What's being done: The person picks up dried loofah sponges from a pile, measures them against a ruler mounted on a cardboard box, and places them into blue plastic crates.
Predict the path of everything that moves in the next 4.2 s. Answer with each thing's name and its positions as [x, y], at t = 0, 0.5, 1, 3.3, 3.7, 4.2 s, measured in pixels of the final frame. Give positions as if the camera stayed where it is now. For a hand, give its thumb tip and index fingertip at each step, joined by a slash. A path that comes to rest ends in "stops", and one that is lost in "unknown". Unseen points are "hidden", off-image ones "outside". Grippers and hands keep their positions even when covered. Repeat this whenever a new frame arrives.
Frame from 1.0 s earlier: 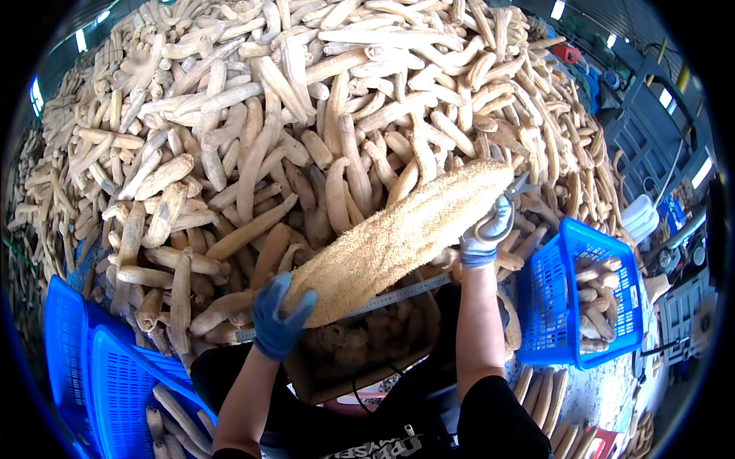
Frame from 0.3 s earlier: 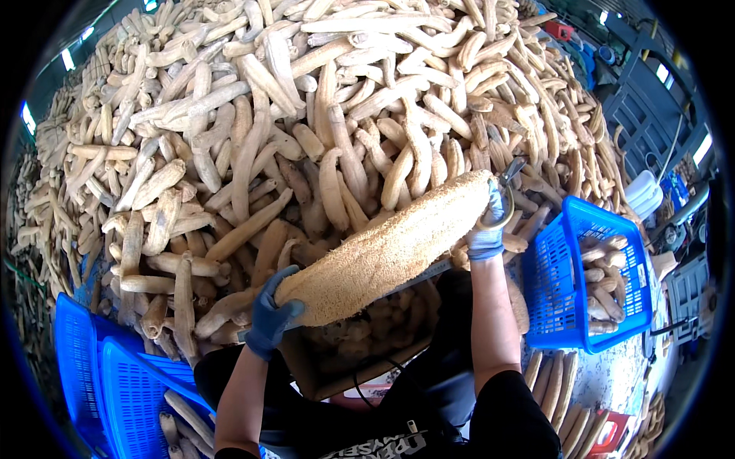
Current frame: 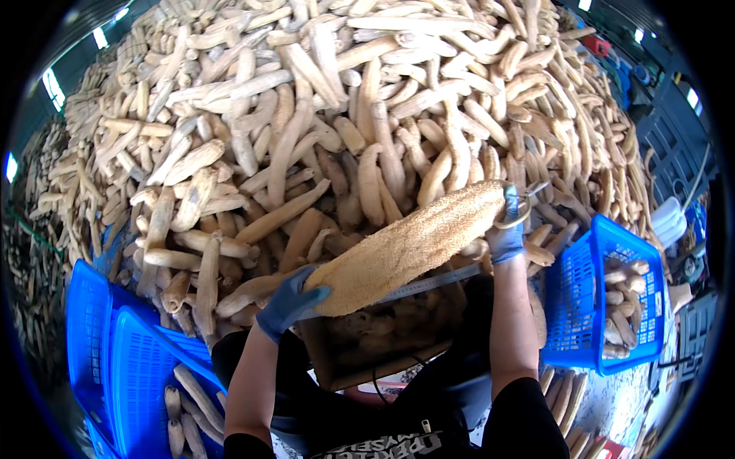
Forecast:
large flat yellowish loofah: [404, 248] [183, 195] [158, 242] hidden hidden hidden
yellow-handled scissors: [520, 204] [479, 206] [425, 222] [261, 260] [241, 274] [282, 253]
long tan loofah: [208, 287] [208, 287] [208, 287] [208, 287] [205, 282] [222, 234]
left hand: [323, 289]/[324, 268] [196, 309]/[179, 293] [173, 359]/[173, 339] [187, 330]/[193, 322] [175, 335]/[178, 327] [202, 310]/[184, 297]
right hand: [510, 192]/[499, 188] [472, 206]/[469, 194] [429, 201]/[417, 213] [266, 276]/[267, 250] [240, 284]/[255, 274] [288, 269]/[294, 256]

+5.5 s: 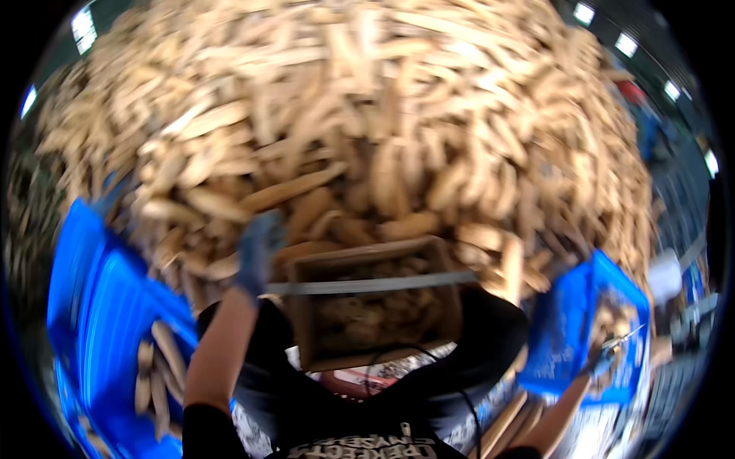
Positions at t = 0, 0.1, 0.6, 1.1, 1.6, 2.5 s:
yellow-handled scissors: [611, 345] [573, 274] [262, 221] [284, 211] [443, 251] [358, 230]
long curved pale loofah: [216, 204] [216, 204] [222, 208] [232, 208] [308, 215] [252, 213]
left hand: [256, 231]/[269, 229] [293, 243]/[306, 243] [262, 225]/[270, 217] [250, 224]/[256, 215] [269, 235]/[257, 199] [203, 217]/[216, 199]
right hand: [606, 327]/[608, 325] [570, 277]/[573, 269] [269, 219]/[270, 210] [290, 220]/[295, 214] [459, 267]/[446, 242] [357, 235]/[341, 238]

